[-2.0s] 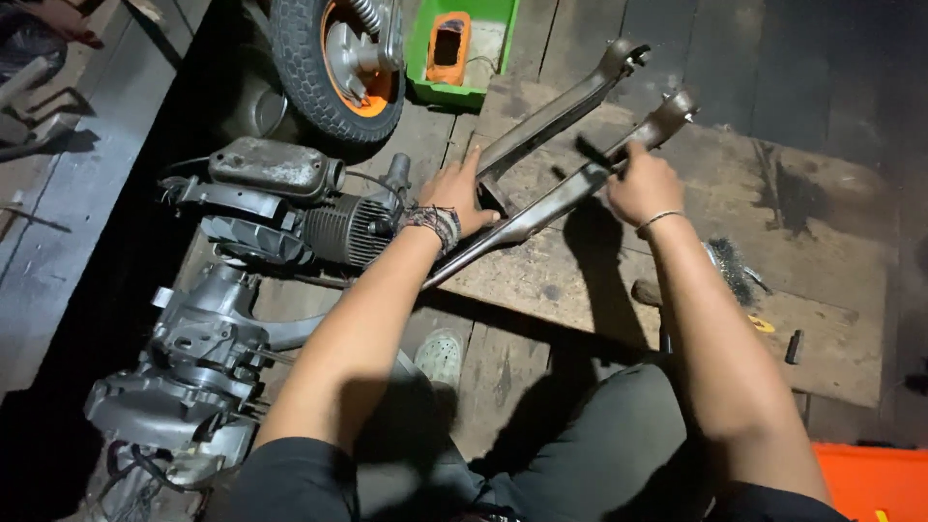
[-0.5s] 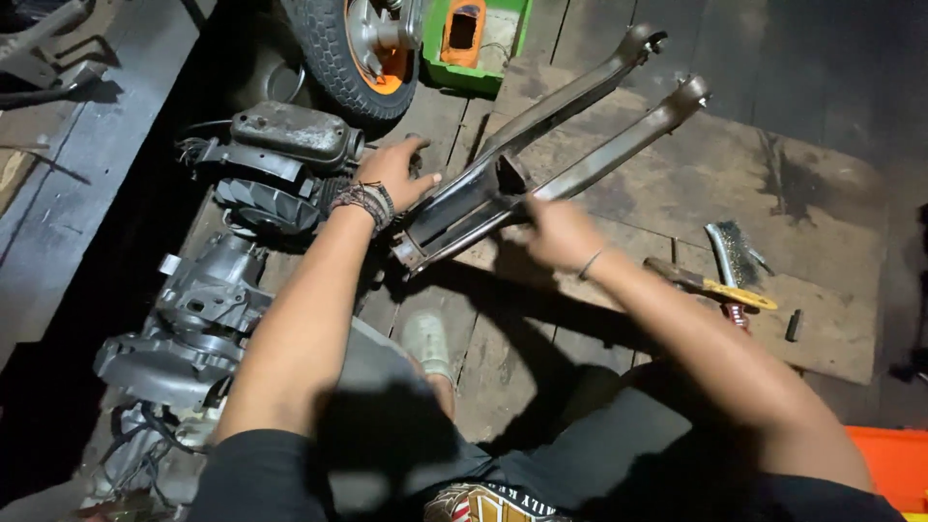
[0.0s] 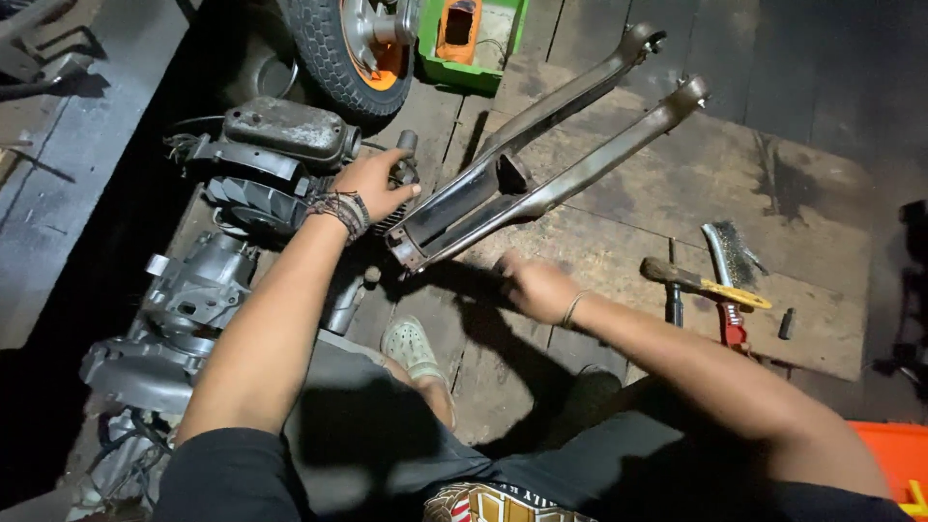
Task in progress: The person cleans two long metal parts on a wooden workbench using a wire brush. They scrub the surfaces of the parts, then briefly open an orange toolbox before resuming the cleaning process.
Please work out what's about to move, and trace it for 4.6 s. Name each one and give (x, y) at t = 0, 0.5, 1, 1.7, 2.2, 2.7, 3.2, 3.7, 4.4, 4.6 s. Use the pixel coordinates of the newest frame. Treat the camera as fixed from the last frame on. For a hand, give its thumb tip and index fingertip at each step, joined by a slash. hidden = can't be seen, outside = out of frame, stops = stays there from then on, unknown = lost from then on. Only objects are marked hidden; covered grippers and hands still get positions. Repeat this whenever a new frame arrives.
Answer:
dark gray plastic brush: (506, 280) (531, 207) (627, 165) (695, 207) stops
black-handled scraper tool: (673, 302) (673, 302) (673, 302) (673, 302) (691, 247) (712, 187) (731, 174) (657, 222) (645, 189) (640, 189)
yellow-handled paintbrush: (703, 286) (703, 286) (703, 286) (703, 286) (703, 286) (678, 207) (682, 240) stops
left hand: (415, 184)/(404, 152) (392, 194)/(379, 157) (417, 205)/(413, 169) (557, 191)/(560, 158) (513, 189)/(515, 156) (465, 184)/(457, 157) (467, 188)/(465, 151) (506, 240)/(514, 203) (502, 248)/(518, 202) (503, 248)/(518, 201)
right hand: (512, 294)/(509, 269) (537, 244)/(550, 219) (631, 201)/(645, 173) (712, 219)/(717, 200) (672, 252)/(689, 250) (678, 194)/(690, 192) (747, 136)/(754, 147) (570, 221)/(567, 204) (569, 207)/(568, 199) (561, 206)/(563, 202)

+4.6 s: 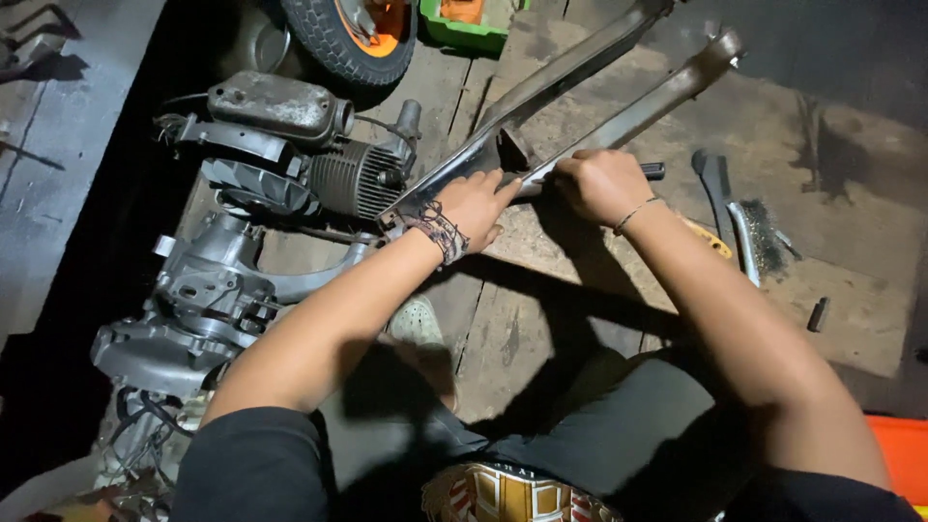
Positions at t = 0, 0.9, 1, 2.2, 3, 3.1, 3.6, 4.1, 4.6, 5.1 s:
black-handled scraper tool: (641, 173) (640, 173) (637, 169) (635, 195) (634, 201) stops

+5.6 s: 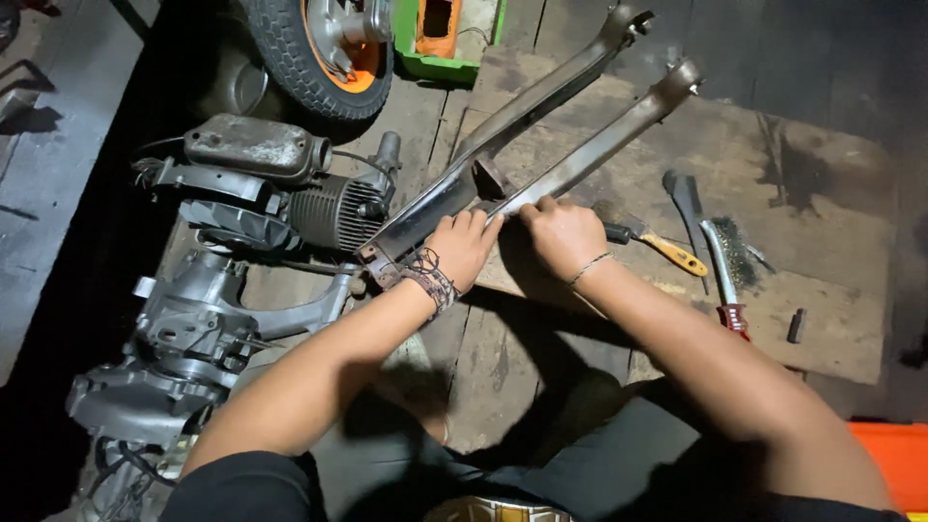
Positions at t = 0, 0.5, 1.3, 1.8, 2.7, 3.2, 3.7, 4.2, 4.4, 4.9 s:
black-handled scraper tool: (608, 231) (611, 228) (608, 218) (610, 220) (614, 220) (611, 217) (611, 220) (605, 221) (607, 227) (556, 206)
left hand: (485, 245)/(500, 215) (470, 286)/(496, 220) (472, 287)/(498, 220) (470, 290)/(498, 219) (470, 292)/(498, 220) (471, 289)/(498, 220) (469, 288)/(497, 220) (468, 289)/(494, 221) (470, 289)/(498, 220) (443, 259)/(445, 223)
right hand: (537, 221)/(532, 220) (540, 217)/(534, 217) (533, 213)/(528, 211) (536, 216)/(530, 217) (544, 215)/(535, 213) (541, 210)/(533, 208) (540, 213)/(532, 211) (534, 215)/(529, 214) (537, 218)/(530, 214) (557, 220)/(566, 201)

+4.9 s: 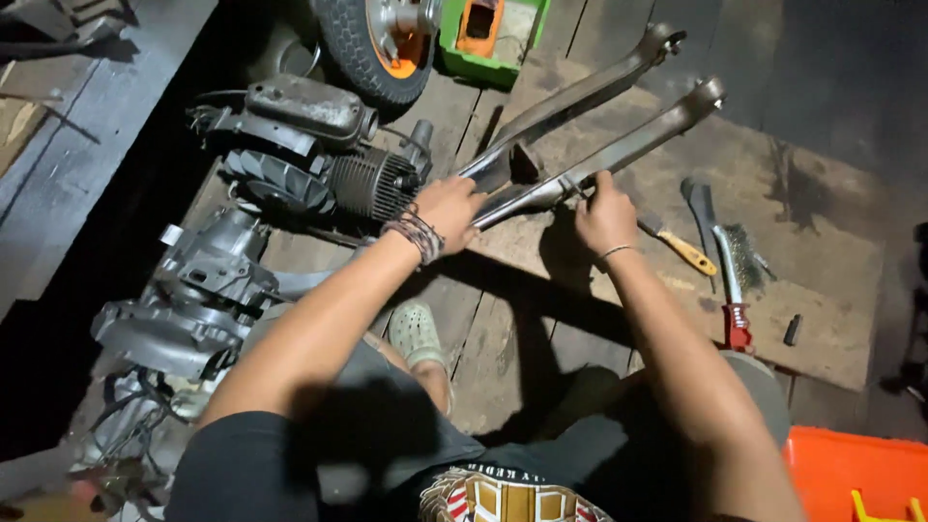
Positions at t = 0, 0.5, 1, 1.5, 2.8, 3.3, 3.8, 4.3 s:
black-handled scraper tool: (583, 193) (529, 220) (473, 257) (466, 259) (480, 250) (480, 249) (483, 241) (487, 236)
left hand: (473, 231)/(479, 198) (450, 234)/(448, 211) (424, 205)/(415, 186) (417, 219)/(405, 209) (443, 241)/(435, 198) (456, 232)/(456, 184) (469, 232)/(468, 183) (465, 241)/(462, 199)
right hand: (583, 206)/(593, 190) (533, 239)/(528, 212) (469, 268)/(468, 246) (464, 264)/(460, 248) (477, 254)/(473, 235) (479, 252)/(474, 232) (484, 249)/(480, 230) (489, 255)/(485, 224)

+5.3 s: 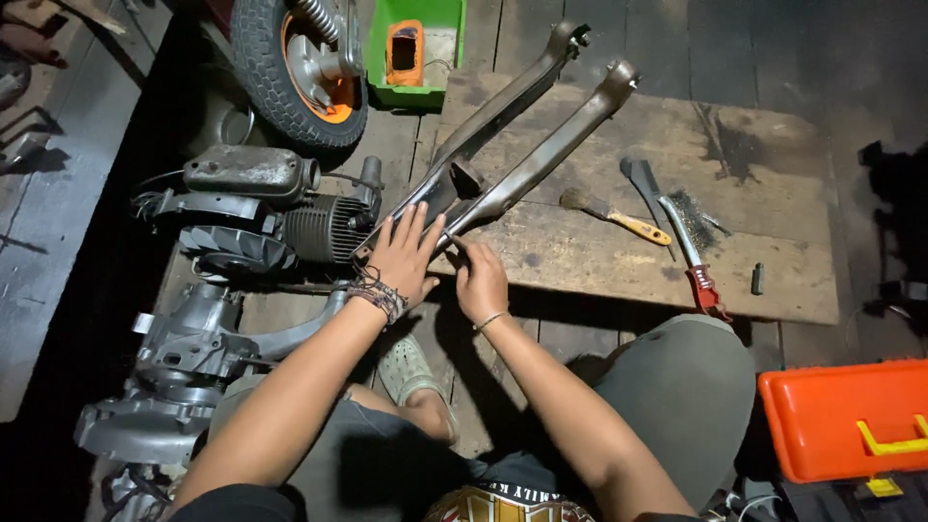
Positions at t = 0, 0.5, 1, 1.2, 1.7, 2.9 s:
black-handled scraper tool: (458, 251) (464, 246) (461, 246) (463, 241) (490, 189) (495, 163)
left hand: (436, 283)/(442, 217) (435, 286)/(443, 223) (432, 282)/(438, 219) (428, 275)/(425, 211) (380, 232)/(356, 198) (430, 172)/(415, 183)
right hand: (461, 267)/(456, 249) (468, 265)/(459, 237) (466, 265)/(458, 239) (468, 263)/(460, 231) (502, 221)/(483, 204) (493, 175)/(484, 163)

